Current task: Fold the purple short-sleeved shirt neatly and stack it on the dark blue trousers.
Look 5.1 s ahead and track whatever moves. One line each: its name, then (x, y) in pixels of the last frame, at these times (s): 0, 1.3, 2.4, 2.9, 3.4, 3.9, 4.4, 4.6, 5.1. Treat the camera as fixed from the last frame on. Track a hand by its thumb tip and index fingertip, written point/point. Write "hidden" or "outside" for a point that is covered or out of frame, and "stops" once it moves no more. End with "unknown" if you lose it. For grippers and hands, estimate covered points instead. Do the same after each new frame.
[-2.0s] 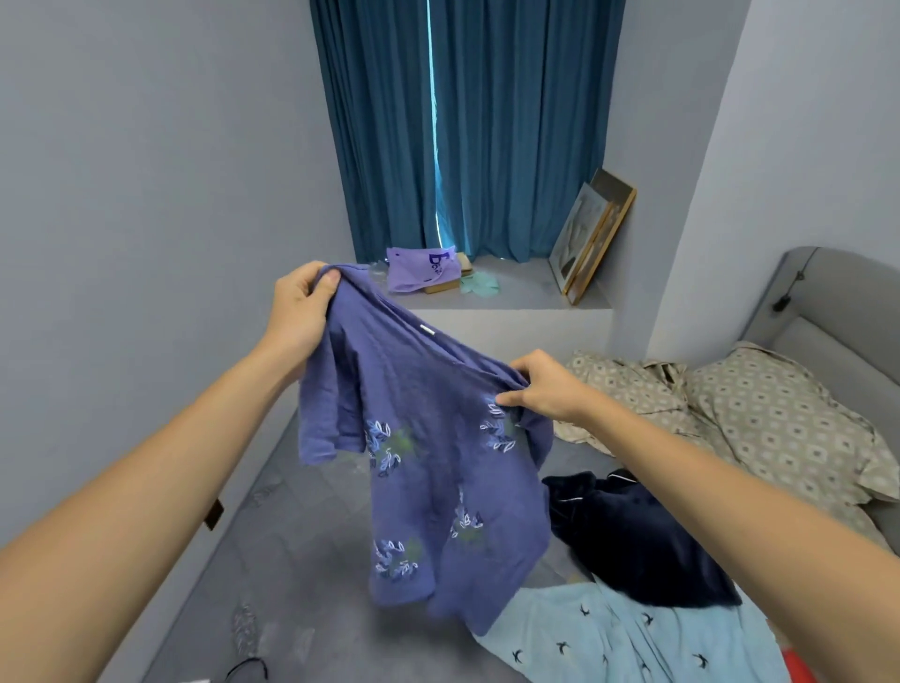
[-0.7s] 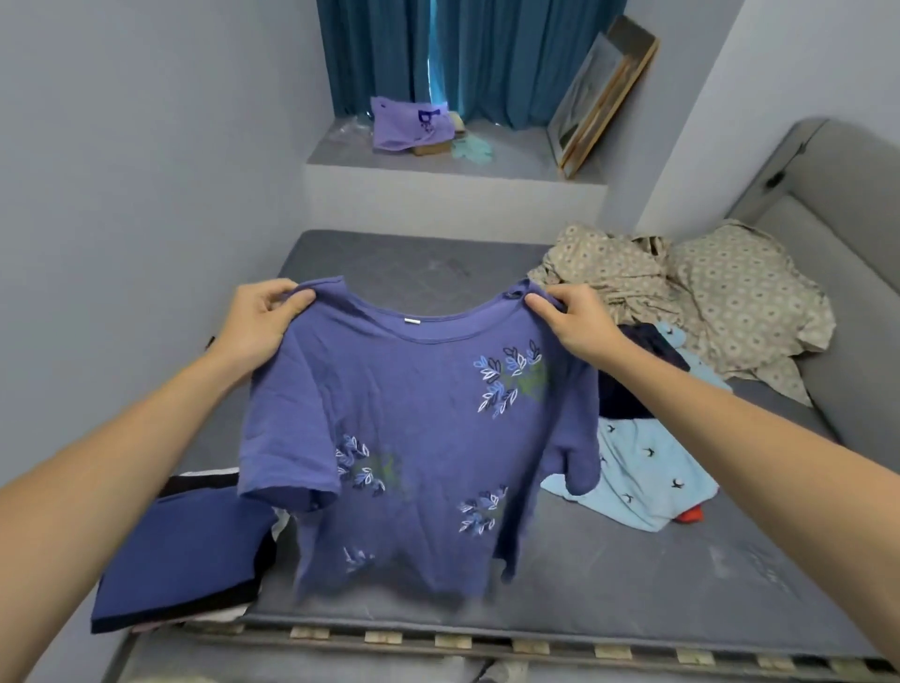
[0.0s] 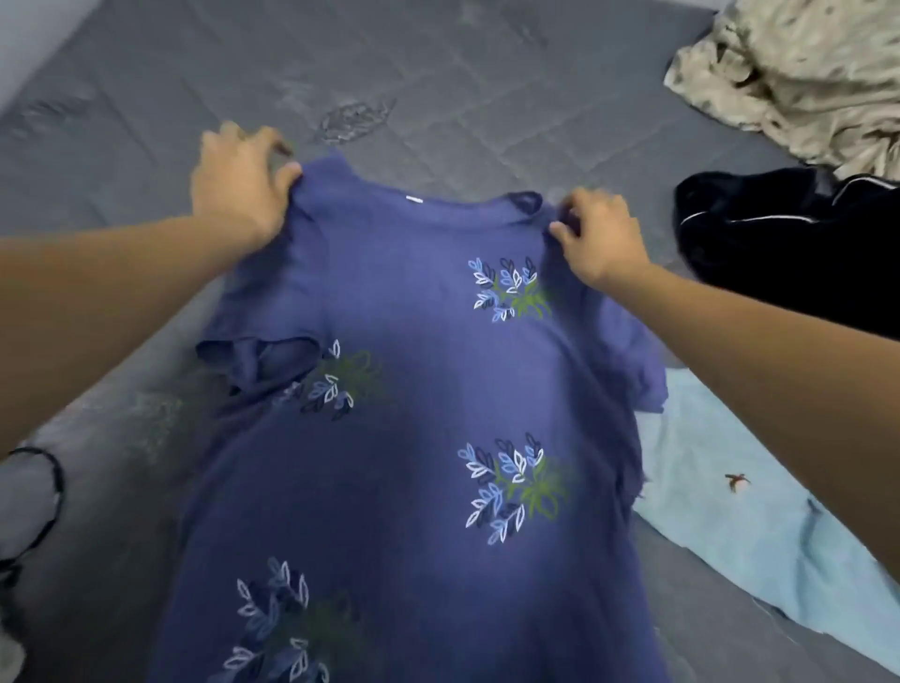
purple short-sleeved shirt with flower embroidery: (415, 451) (431, 469) (412, 450) (332, 471) (277, 483) (308, 456) (306, 457) (303, 454) (325, 439)
left hand: (293, 166)/(279, 168) (631, 668)/(599, 603) (428, 572)/(440, 590) (192, 569)/(193, 569) (90, 660)/outside (198, 563)/(178, 591) (170, 544)/(156, 585) (151, 551)/(139, 600) (213, 330)/(189, 329)
right hand: (556, 227)/(570, 231) (563, 340)/(578, 299) (565, 294)/(562, 292) (373, 273)/(364, 264) (261, 231)/(258, 221) (272, 286)/(238, 277) (243, 301)/(234, 291) (235, 291)/(236, 289) (238, 290)/(222, 278)

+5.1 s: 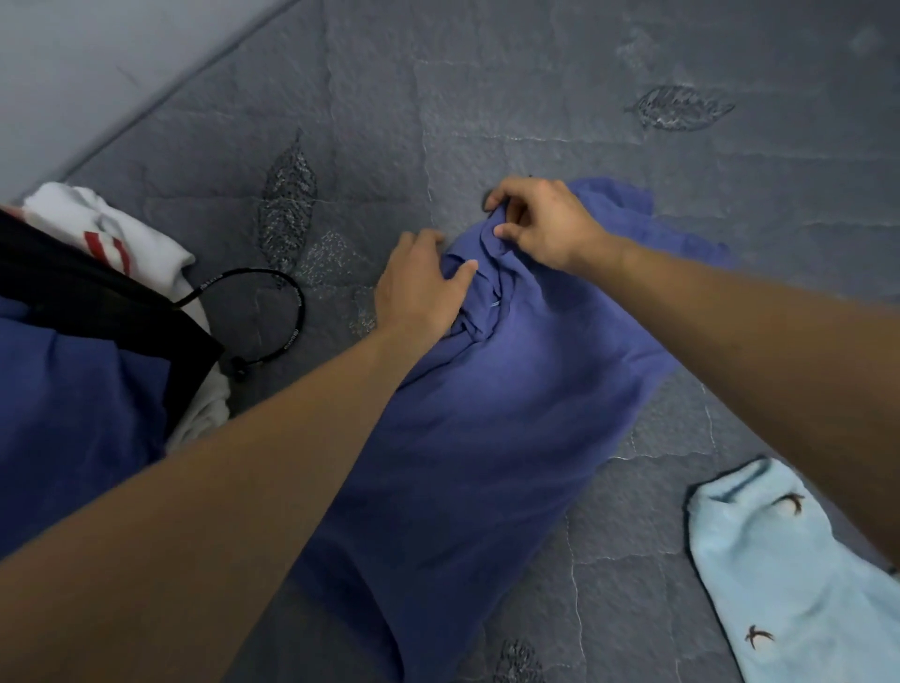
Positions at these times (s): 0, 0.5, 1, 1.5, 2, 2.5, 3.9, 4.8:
purple short-sleeved shirt with flower embroidery: (499, 408) (500, 390) (497, 390) (490, 388) (484, 387) (506, 373) (439, 509) (444, 448)
left hand: (472, 262)/(445, 245) (459, 120)/(456, 118) (511, 208)/(467, 235) (447, 217)/(422, 221) (426, 236)/(429, 223) (398, 444)/(362, 437) (279, 623)/(244, 599) (455, 243)/(426, 246)
right hand: (500, 232)/(493, 212) (499, 164)/(504, 159) (528, 177)/(539, 146) (494, 148)/(498, 126) (559, 243)/(568, 201) (441, 443)/(447, 388) outside/(479, 679) (463, 245)/(501, 225)

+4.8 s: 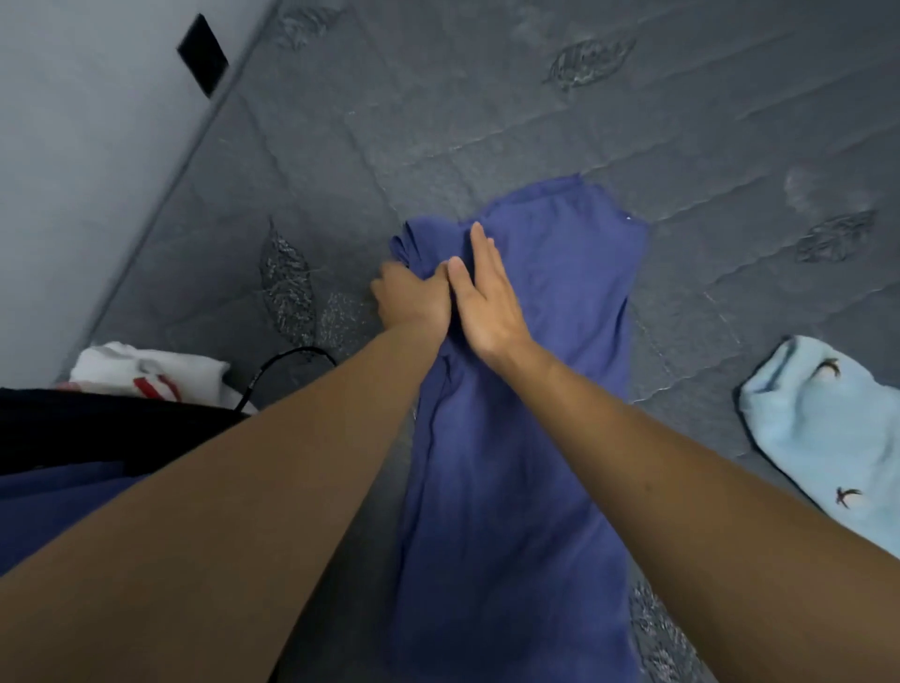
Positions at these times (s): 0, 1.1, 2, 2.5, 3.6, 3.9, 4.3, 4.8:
purple short-sleeved shirt with flower embroidery: (506, 444) (523, 436) (541, 481) (540, 507) (557, 522) (577, 443) (548, 325) (537, 291)
left hand: (443, 262)/(418, 274) (490, 337)/(482, 290) (435, 631)/(419, 579) outside/(428, 670) (419, 651)/(441, 670) (469, 515)/(473, 530) (499, 209)/(500, 222) (512, 300)/(519, 250)
right hand: (454, 262)/(478, 230) (482, 290)/(476, 253) (568, 674)/(587, 594) outside (651, 682)/outside (676, 547)/(662, 551) (650, 261)/(641, 266) (575, 305)/(585, 258)

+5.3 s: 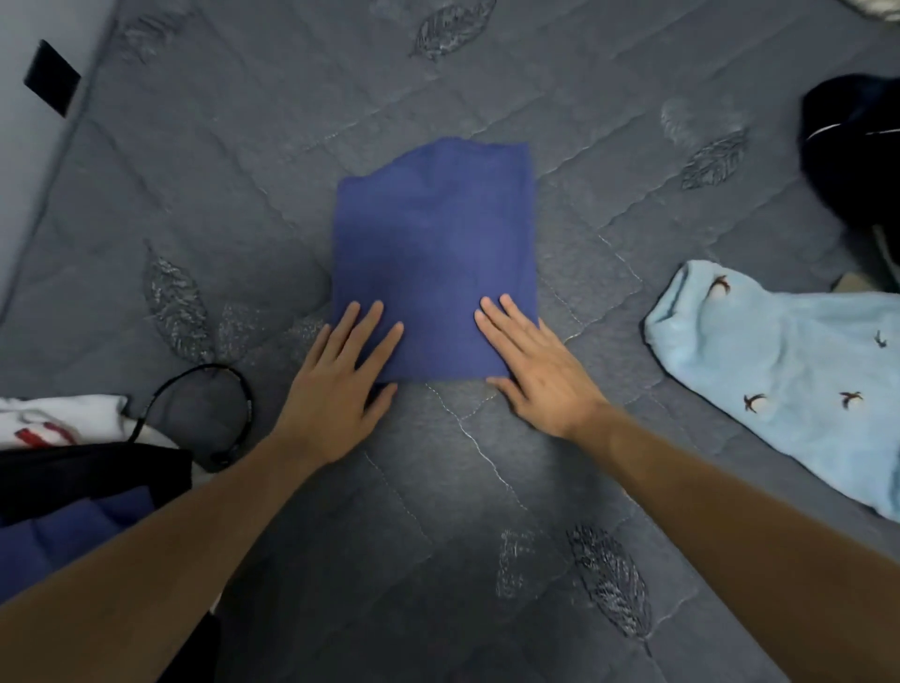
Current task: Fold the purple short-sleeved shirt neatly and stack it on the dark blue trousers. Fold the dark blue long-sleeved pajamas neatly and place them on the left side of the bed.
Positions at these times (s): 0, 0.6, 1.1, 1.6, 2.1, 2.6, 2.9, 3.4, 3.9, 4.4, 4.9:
purple short-sleeved shirt with flower embroidery: (436, 268) (471, 446) (487, 511) (483, 417) (462, 399) (471, 442) (406, 628) hidden outside outside hidden
left hand: (392, 385)/(394, 325) (389, 539)/(408, 485) (396, 600)/(409, 562) (397, 353)/(377, 302) (401, 387)/(352, 367) (392, 398)/(357, 328) (274, 507)/(301, 479) outside outside outside outside
right hand: (494, 376)/(485, 314) (593, 519)/(530, 473) (606, 569)/(564, 541) (556, 351)/(564, 309) (526, 380)/(561, 326) (534, 388)/(530, 366) (528, 455)/(516, 423) outside outside/(48, 671) outside outside

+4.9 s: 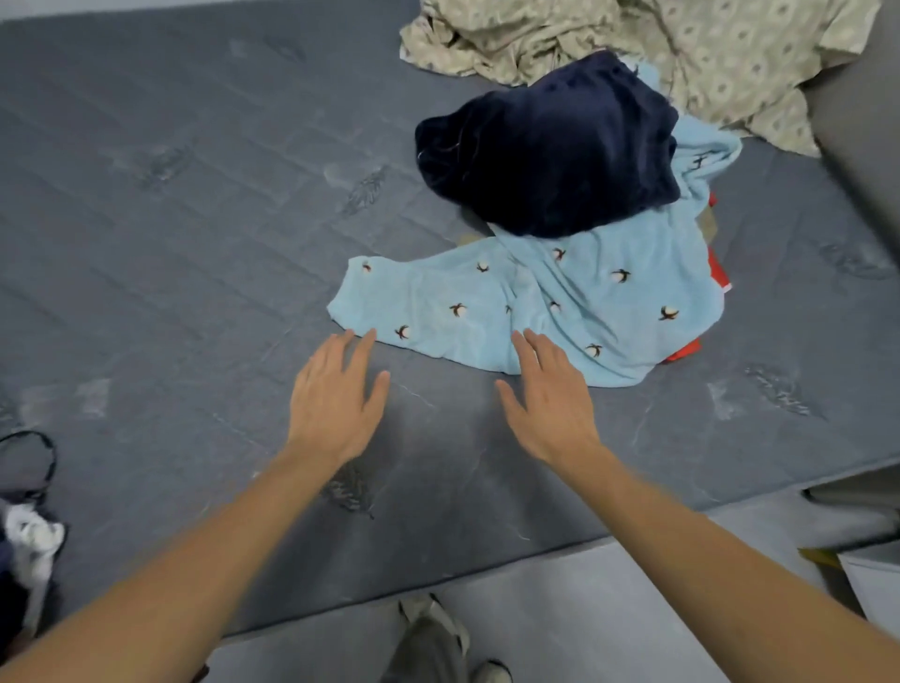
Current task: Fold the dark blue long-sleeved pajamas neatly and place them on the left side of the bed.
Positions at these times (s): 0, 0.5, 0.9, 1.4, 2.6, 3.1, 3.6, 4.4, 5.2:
light blue patterned fleece pajama top: (605, 282) (605, 282) (602, 289) (564, 294) (445, 409) stops
dark navy velvet pajamas with white piping: (555, 152) (555, 152) (555, 152) (555, 152) (555, 152) (446, 258) (426, 263) (363, 379) (277, 225)
left hand: (383, 372)/(366, 332) (369, 311)/(339, 289) (372, 302)/(355, 291) (267, 341)/(267, 344) (326, 302)/(321, 271) (435, 223)/(414, 192) (410, 319)/(389, 290) (323, 335)/(301, 297) (128, 22)/(107, 27)
right hand: (503, 380)/(521, 333) (453, 308)/(466, 268) (456, 303)/(468, 292) (380, 319)/(398, 316) (407, 283)/(418, 255) (454, 235)/(472, 176) (452, 323)/(463, 285) (359, 312)/(382, 277) outside

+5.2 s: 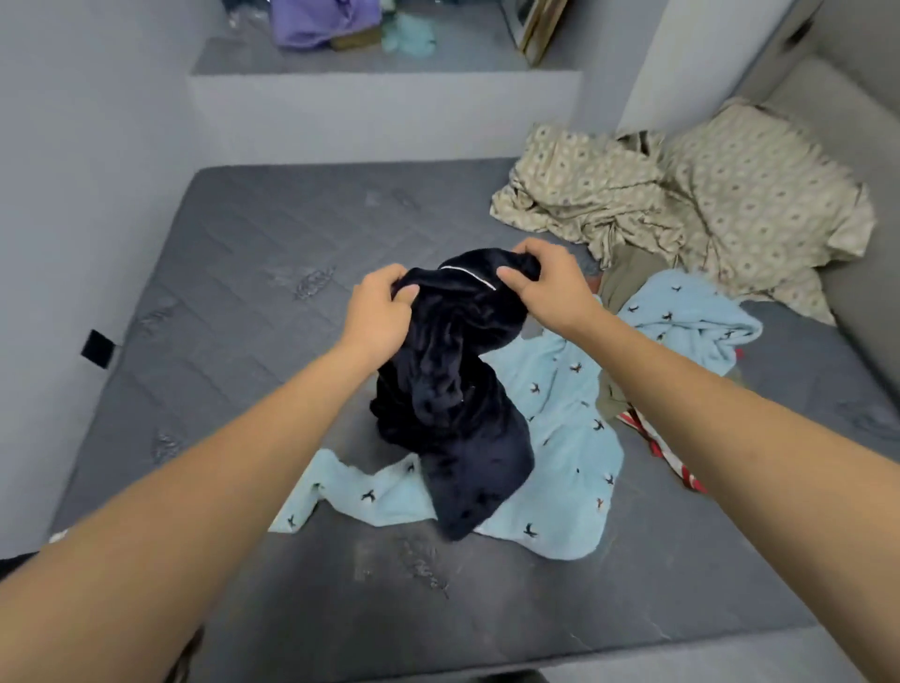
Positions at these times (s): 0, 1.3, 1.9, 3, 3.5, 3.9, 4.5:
dark navy velvet pajamas with white piping: (450, 387) (308, 320) (389, 444) (337, 450) (349, 437) (360, 446) (339, 380)
left hand: (409, 292)/(410, 305) outside (342, 435)/(338, 435) (263, 403)/(262, 399) (274, 391)/(274, 387) (324, 441)/(319, 458) (237, 362)/(235, 381)
right hand: (502, 271)/(514, 278) outside (415, 414)/(417, 402) (297, 407)/(308, 401) (323, 376)/(321, 361) (332, 434)/(335, 424) (356, 286)/(372, 293)

